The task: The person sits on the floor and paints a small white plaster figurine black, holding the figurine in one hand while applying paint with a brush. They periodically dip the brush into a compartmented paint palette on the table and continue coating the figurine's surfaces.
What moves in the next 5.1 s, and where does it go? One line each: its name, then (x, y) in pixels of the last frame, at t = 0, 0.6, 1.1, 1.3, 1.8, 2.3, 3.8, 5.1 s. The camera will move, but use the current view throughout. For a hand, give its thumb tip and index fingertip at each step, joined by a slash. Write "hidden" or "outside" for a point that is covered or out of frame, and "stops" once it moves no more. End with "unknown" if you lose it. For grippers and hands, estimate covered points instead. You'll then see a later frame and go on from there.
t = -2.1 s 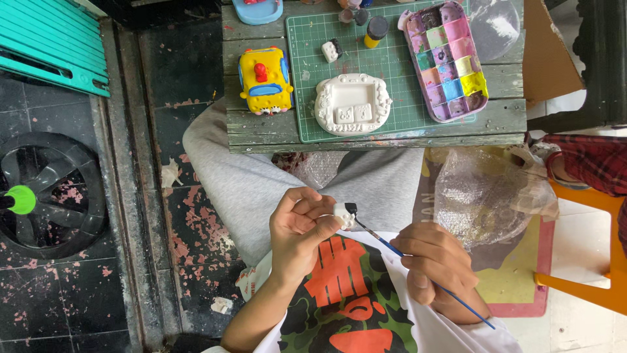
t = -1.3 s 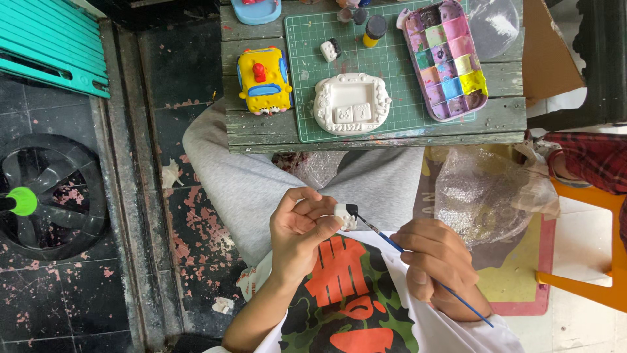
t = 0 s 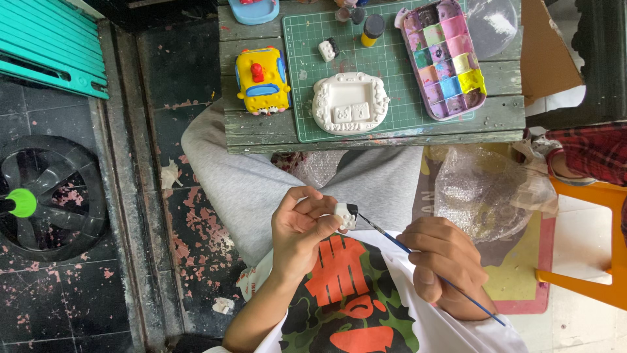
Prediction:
small white and black plaster figurine: (346, 216) (346, 215) (344, 210) (344, 213) (346, 216) (348, 222) (348, 214) (397, 157)
thin blue paintbrush: (431, 269) (432, 265) (441, 251) (439, 252) (438, 256) (449, 262) (440, 257) (477, 110)
left hand: (336, 223)/(321, 196) (335, 222)/(320, 195) (332, 218)/(323, 191) (332, 221)/(322, 192) (332, 222)/(322, 192) (336, 230)/(318, 196) (333, 218)/(320, 190) (387, 160)/(376, 142)
right hand: (425, 253)/(419, 250) (426, 255)/(419, 248) (435, 246)/(426, 238) (433, 247)/(422, 238) (431, 250)/(419, 239) (443, 252)/(430, 246) (434, 252)/(420, 241) (472, 97)/(467, 96)

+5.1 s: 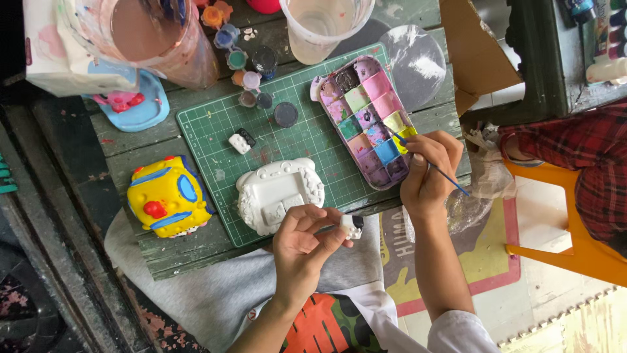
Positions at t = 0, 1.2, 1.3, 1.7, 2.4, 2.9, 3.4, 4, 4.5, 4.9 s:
small white and black plaster figurine: (352, 227) (336, 236) (331, 237) (303, 270) (302, 322) (304, 322) (307, 319) stops
thin blue paintbrush: (424, 159) (452, 148) (463, 155) (442, 296) outside outside outside outside outside outside
left hand: (341, 233)/(326, 214) (321, 241)/(309, 220) (315, 242)/(303, 217) (282, 278)/(273, 247) (277, 330)/(270, 288) (279, 328)/(273, 288) (282, 325)/(276, 286) stops
right hand: (417, 147)/(411, 144) (451, 142)/(442, 137) (469, 150)/(458, 145) (451, 309)/(437, 289) outside/(403, 349) outside/(406, 345) outside/(410, 341) outside/(406, 342) outside outside

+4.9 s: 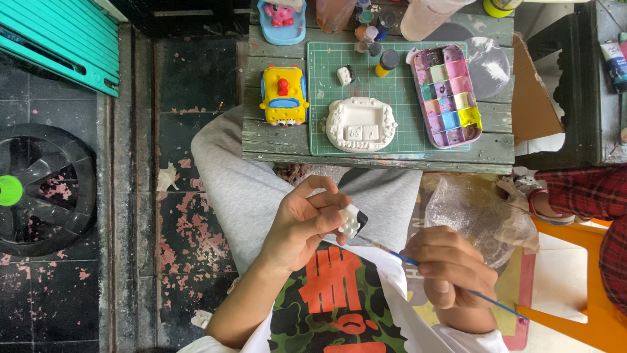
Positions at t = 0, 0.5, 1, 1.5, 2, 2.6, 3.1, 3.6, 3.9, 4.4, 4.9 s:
thin blue paintbrush: (443, 277) (450, 272) (443, 277) (444, 274) (451, 274) (457, 268) (449, 273) (457, 271) (456, 270) (451, 275) (450, 274)
right hand: (441, 276)/(429, 262) (442, 270)/(434, 260) (437, 273)/(428, 261) (435, 272)/(426, 261) (444, 270)/(433, 259) (449, 262)/(440, 256) (443, 266)/(433, 257) (449, 269)/(439, 260) (449, 268)/(439, 258) (444, 268)/(433, 257) (439, 265)/(431, 257)

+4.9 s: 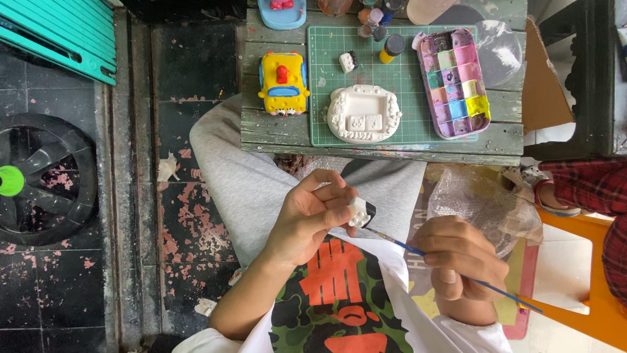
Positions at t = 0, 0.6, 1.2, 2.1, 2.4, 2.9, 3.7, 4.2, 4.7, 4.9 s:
thin blue paintbrush: (454, 270) (462, 228) (461, 217) (463, 212) (465, 211) (467, 216) (463, 209) (465, 207) (465, 201) (458, 199)
left hand: (343, 214)/(341, 186) (351, 214)/(341, 185) (352, 217)/(342, 187) stops
right hand: (443, 260)/(434, 252) (445, 222)/(434, 220) (446, 213)/(434, 213) (448, 205)/(436, 210) (450, 205)/(439, 208) (451, 212)/(439, 212) (447, 204)/(436, 204) (449, 204)/(437, 199) (453, 202)/(439, 203) (445, 199)/(432, 200)

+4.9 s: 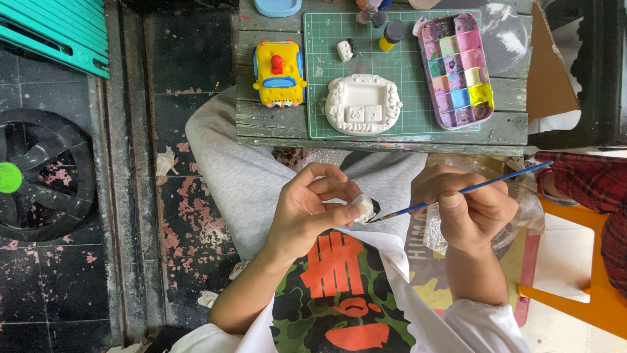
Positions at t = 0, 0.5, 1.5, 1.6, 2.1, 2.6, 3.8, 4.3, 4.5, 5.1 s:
small white and black plaster figurine: (365, 208) (365, 208) (366, 181) (368, 179) (379, 175) (377, 173) (366, 204) (366, 226) stops
thin blue paintbrush: (460, 192) (463, 190) (536, 113) (518, 111) (493, 100) (498, 101) (481, 206) (497, 239) (491, 236) (487, 226)
left hand: (353, 216)/(342, 179) (354, 215)/(343, 180) (353, 182)/(347, 160) (356, 179)/(350, 160) (368, 176)/(362, 156) (367, 174)/(360, 155) (351, 206)/(350, 191) (349, 229)/(353, 217) stops
right hand: (447, 193)/(433, 193) (449, 190)/(436, 188) (542, 105)/(524, 107) (526, 101)/(510, 101) (488, 88)/(479, 92) (492, 87)/(481, 92) (491, 216)/(464, 205) (503, 252)/(471, 229) (497, 248)/(466, 226) (491, 237)/(463, 220)

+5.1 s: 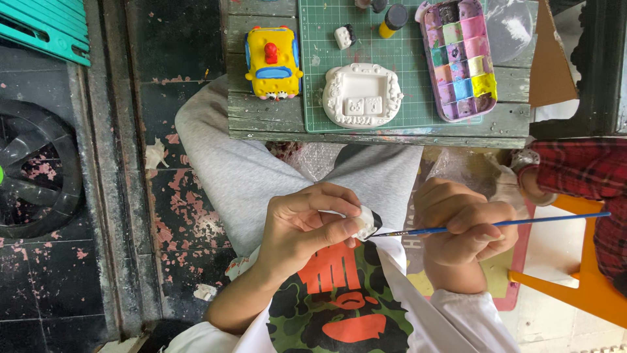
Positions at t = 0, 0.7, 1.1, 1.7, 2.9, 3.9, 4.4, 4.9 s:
thin blue paintbrush: (491, 225) (501, 221) (491, 218) (498, 218) (488, 212) (482, 218) (487, 220) (479, 219)
left hand: (350, 226)/(354, 213) (350, 226)/(354, 213) (350, 225)/(352, 212) (349, 224)/(353, 212) (351, 224)/(353, 211) (351, 221)/(352, 207) (349, 218)/(350, 203) (349, 218)/(349, 198)
right hand: (496, 237)/(465, 217) (509, 231)/(475, 214) (500, 227)/(470, 212) (506, 227)/(472, 212) (493, 222)/(462, 209) (482, 230)/(454, 215) (489, 232)/(461, 214) (480, 231)/(454, 214)

